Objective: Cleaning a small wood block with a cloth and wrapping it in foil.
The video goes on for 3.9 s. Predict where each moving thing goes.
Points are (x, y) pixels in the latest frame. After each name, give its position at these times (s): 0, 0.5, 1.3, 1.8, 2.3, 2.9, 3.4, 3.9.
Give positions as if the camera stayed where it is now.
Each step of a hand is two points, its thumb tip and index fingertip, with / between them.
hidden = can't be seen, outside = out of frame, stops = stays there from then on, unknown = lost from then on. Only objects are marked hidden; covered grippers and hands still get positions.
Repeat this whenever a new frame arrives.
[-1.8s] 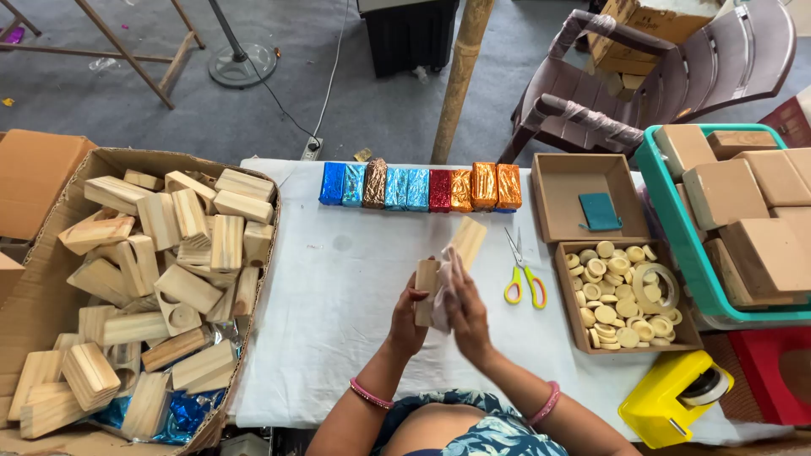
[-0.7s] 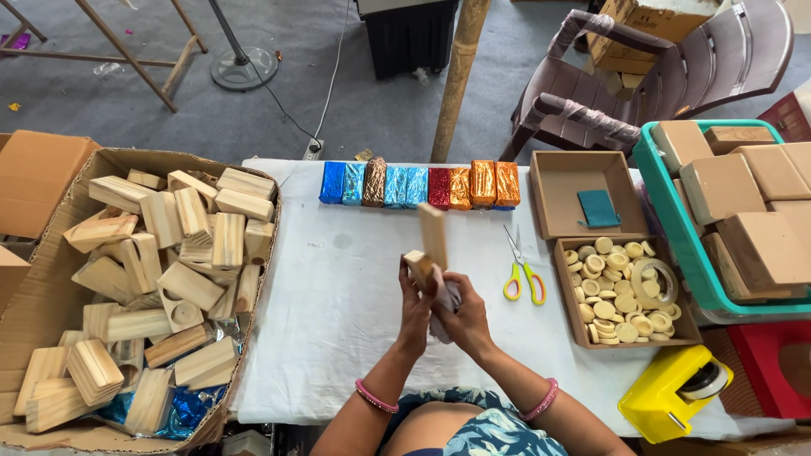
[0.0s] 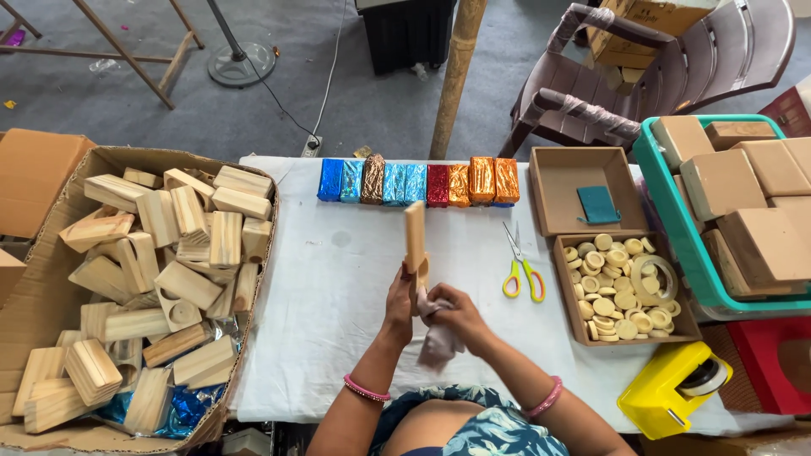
small wood block with swivel lid: (419, 265) (431, 286) (434, 280) (422, 279) (426, 274) (443, 306) (447, 314) (434, 322)
pale pink cloth: (436, 329) (451, 285) (435, 282) (431, 288) (426, 298) (450, 252) (456, 246) (432, 274)
left hand: (403, 267)/(419, 258) (423, 276)/(441, 278) (424, 279)/(443, 272) (410, 275)/(429, 266) (409, 268)/(435, 274) (440, 321)/(450, 283) (442, 328)/(453, 289) (435, 319)/(447, 303)
right hand: (430, 317)/(430, 304) (451, 299)/(440, 294) (447, 296)/(431, 285) (443, 304)/(437, 283) (441, 308)/(431, 301) (461, 271)/(447, 254) (461, 263)/(457, 243) (433, 297)/(423, 284)

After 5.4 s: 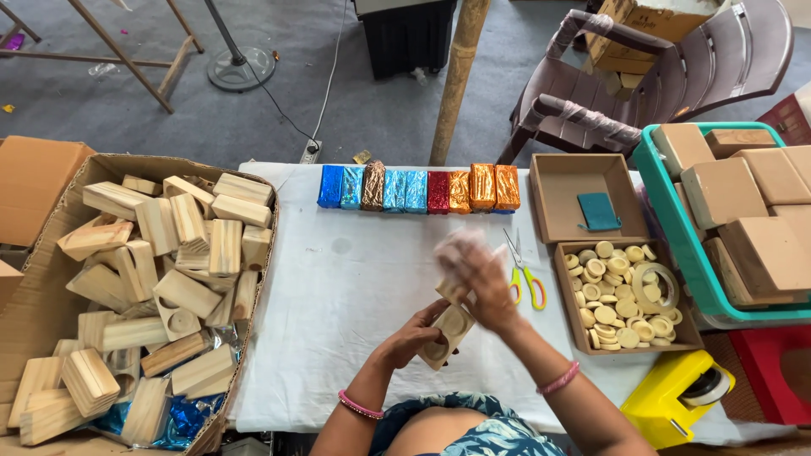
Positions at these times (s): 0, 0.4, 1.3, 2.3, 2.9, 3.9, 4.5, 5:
small wood block with swivel lid: (449, 326) (442, 318) (426, 278) (412, 282) (434, 304) (412, 276) (424, 306) (427, 311)
pale pink cloth: (459, 256) (473, 234) (433, 317) (413, 311) (462, 291) (421, 303) (452, 265) (472, 266)
left hand: (441, 340)/(458, 300) (434, 332)/(447, 291) (403, 281)/(407, 263) (389, 270)/(406, 260) (438, 303)/(444, 296) (403, 277)/(400, 267) (413, 293)/(436, 291) (422, 311)/(438, 291)
right hand: (447, 288)/(446, 257) (476, 242)/(476, 230) (436, 312)/(436, 298) (426, 331)/(413, 316) (465, 282)/(460, 263) (427, 327)/(418, 307) (456, 292)/(443, 271) (469, 269)/(478, 241)

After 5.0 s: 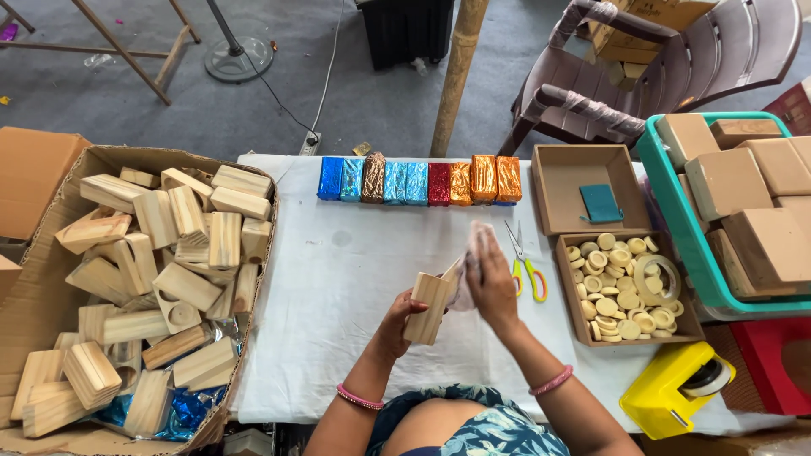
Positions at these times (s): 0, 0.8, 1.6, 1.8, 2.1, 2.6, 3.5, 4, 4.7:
small wood block with swivel lid: (428, 304) (416, 288) (424, 290) (408, 275) (427, 294) (427, 287) (434, 305) (442, 317) (440, 301)
pale pink cloth: (474, 260) (462, 294) (444, 320) (430, 305) (447, 333) (449, 279) (439, 275) (461, 266) (436, 291)
left hand: (424, 304)/(440, 284) (404, 273)/(412, 262) (405, 275)/(422, 267) (407, 276)/(427, 271) (416, 283)/(420, 269) (424, 274)/(439, 276) (430, 284)/(436, 270) (439, 289)/(449, 277) (427, 281)/(442, 271)
right hand: (471, 262)/(480, 234) (480, 281)/(482, 266) (444, 298)/(440, 282) (437, 315)/(428, 301) (436, 311)/(429, 297) (445, 304)/(437, 300) (443, 300)/(437, 284) (459, 291)/(450, 270) (443, 318)/(428, 301)

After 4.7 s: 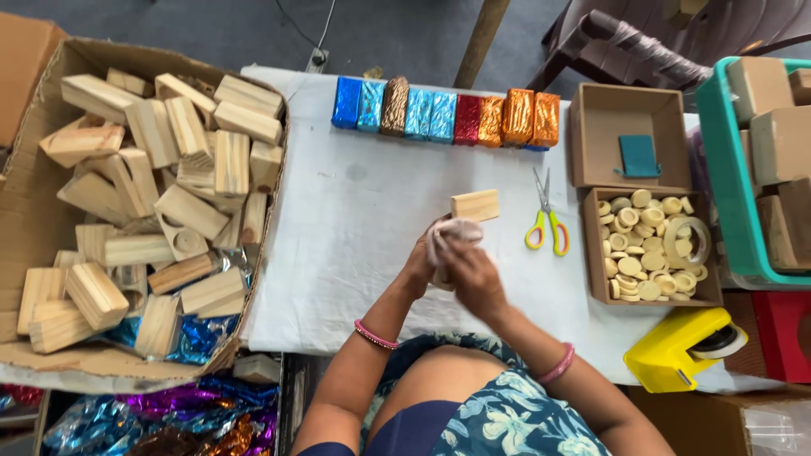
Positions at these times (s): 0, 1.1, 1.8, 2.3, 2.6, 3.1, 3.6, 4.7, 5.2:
small wood block with swivel lid: (452, 247) (457, 236) (503, 227) (488, 206) (477, 208) (487, 201) (475, 241) (459, 215) (440, 216)
pale pink cloth: (451, 238) (476, 242) (515, 247) (497, 252) (471, 257) (482, 209) (489, 234) (449, 233) (456, 251)
left hand: (441, 226)/(457, 217) (450, 208)/(473, 213) (504, 208)/(513, 198) (489, 200)/(481, 185) (477, 191)/(475, 179) (466, 196)/(484, 188) (463, 216)/(489, 224) (434, 210)/(459, 211) (433, 213)/(443, 202)
right hand: (455, 265)/(442, 248) (488, 256)/(485, 244) (521, 241)/(525, 231) (505, 233)/(508, 223) (479, 256)/(477, 240) (480, 234)/(478, 211) (496, 252)/(493, 244) (461, 254)/(451, 239) (464, 238)/(464, 228)

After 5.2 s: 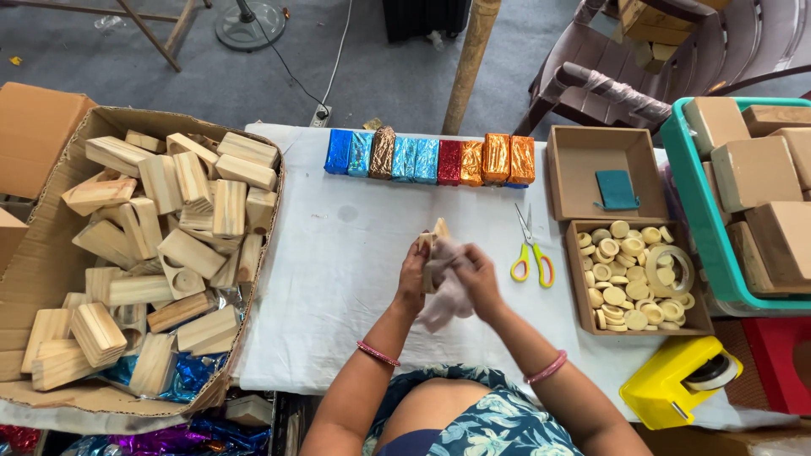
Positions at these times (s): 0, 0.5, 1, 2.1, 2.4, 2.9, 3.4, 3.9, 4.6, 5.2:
small wood block with swivel lid: (430, 248) (430, 255) (423, 255) (430, 285) (431, 281) (436, 269) (434, 266) (428, 275) (427, 278) (431, 289)
pale pink cloth: (446, 281) (443, 312) (424, 261) (436, 271) (439, 260) (430, 283) (432, 279) (446, 252) (445, 255) (428, 249)
left hand: (422, 245)/(432, 234) (424, 245)/(428, 232) (386, 242)/(420, 232) (453, 328)/(418, 274) (446, 316)/(418, 274) (438, 305)/(422, 273) stops
right hand: (453, 268)/(453, 258) (443, 296)/(436, 283) (423, 295)/(415, 276) (445, 293)/(431, 277) (448, 287)/(435, 273) (441, 307)/(433, 292) (443, 297)/(432, 283) (447, 278)/(441, 259) (446, 284)/(439, 264) (430, 269)/(420, 257)

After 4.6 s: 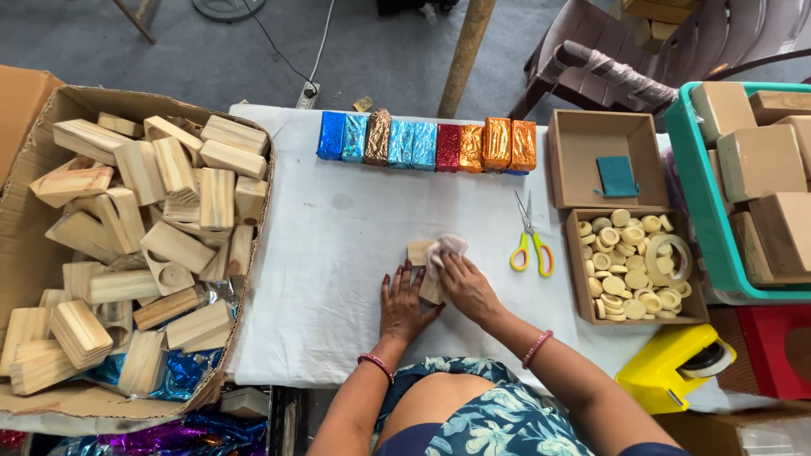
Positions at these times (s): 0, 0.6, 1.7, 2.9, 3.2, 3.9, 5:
small wood block with swivel lid: (427, 274) (431, 285) (458, 224) (445, 234) (435, 225) (456, 258) (443, 242)
pale pink cloth: (446, 251) (429, 244) (468, 240) (470, 260) (436, 259) (491, 216) (475, 236)
left hand: (443, 307)/(419, 269) (443, 306)/(419, 270) (451, 238)/(452, 215) (441, 237)/(437, 214) (400, 225)/(425, 205) (464, 252)/(467, 223) (445, 263)/(440, 233)
right hand: (447, 281)/(440, 260) (431, 265)/(420, 252) (473, 255)/(470, 235) (479, 252)/(482, 245) (444, 290)/(431, 275) (481, 250)/(480, 227) (496, 255)/(482, 240)

